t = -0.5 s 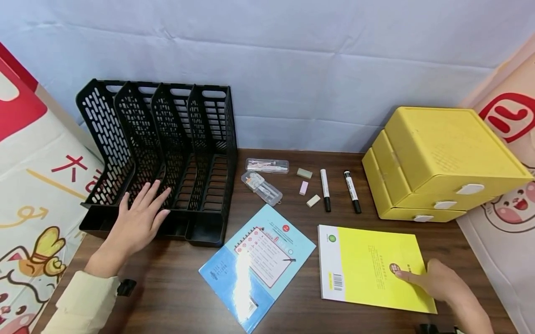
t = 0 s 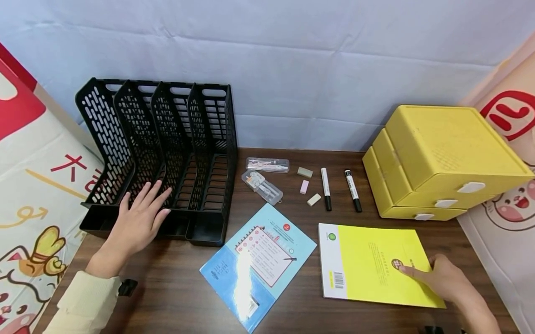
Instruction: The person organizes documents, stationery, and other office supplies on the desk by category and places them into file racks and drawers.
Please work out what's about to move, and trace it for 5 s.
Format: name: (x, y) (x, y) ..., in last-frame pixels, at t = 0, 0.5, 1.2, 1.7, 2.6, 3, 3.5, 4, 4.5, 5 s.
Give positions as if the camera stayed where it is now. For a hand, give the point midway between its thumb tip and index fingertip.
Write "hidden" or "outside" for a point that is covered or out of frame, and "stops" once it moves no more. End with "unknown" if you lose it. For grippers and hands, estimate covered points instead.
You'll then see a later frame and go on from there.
yellow book: (377, 263) (383, 259) (394, 249) (388, 244) (380, 243) (376, 242) (376, 238) (376, 222) (354, 189) (320, 166)

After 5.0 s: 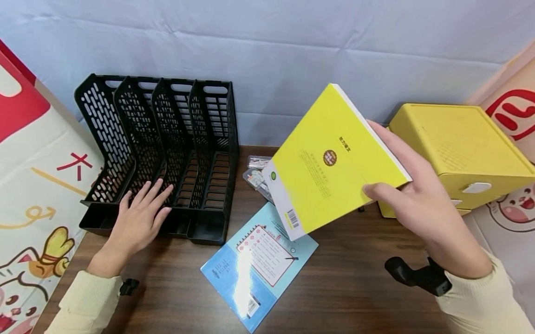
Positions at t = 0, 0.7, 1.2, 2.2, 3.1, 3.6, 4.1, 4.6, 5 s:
yellow book: (324, 166) (270, 142) (240, 135) (227, 133) (222, 139) (218, 141) (219, 145) stops
right hand: (372, 155) (316, 126) (277, 117) (249, 113) (225, 132) (217, 134) (217, 135) (215, 145) (215, 147)

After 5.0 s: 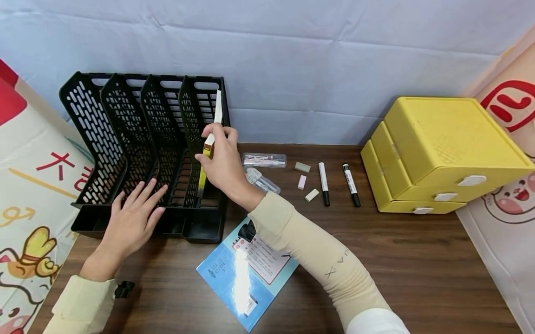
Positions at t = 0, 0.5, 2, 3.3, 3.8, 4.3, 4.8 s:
right hand: (207, 145) (207, 144) (269, 165) (302, 224) (302, 234) stops

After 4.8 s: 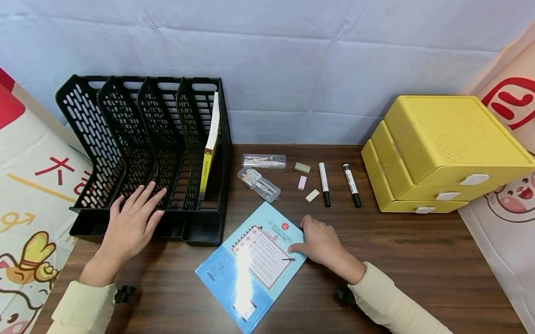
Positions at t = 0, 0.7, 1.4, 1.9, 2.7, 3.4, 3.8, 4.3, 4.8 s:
light blue book: (253, 263) (253, 262) (253, 263) (254, 262) (265, 254) (296, 223) (303, 217) stops
right hand: (301, 239) (297, 242) (295, 240) (295, 240) (305, 226) (328, 206) (333, 205) (331, 206) (334, 202)

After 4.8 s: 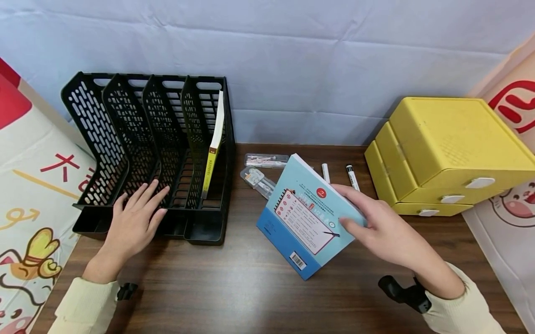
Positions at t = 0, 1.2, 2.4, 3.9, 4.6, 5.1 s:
light blue book: (308, 217) (316, 183) (293, 113) (244, 103) (228, 120) (217, 130)
right hand: (338, 203) (359, 166) (363, 89) (288, 86) (252, 97) (225, 114)

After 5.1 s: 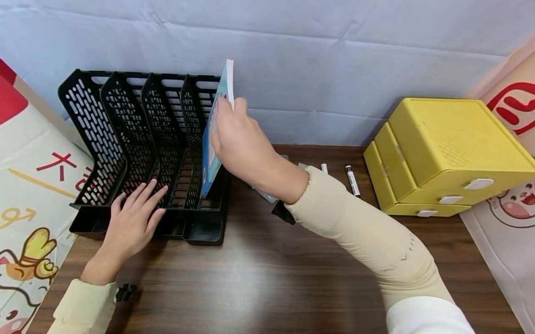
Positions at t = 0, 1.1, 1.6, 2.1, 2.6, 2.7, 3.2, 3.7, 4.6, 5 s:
light blue book: (217, 130) (211, 148) stops
right hand: (225, 114) (218, 142) (213, 157) (215, 159) (216, 149) (216, 149) (212, 144) (211, 145) (277, 137) (309, 146)

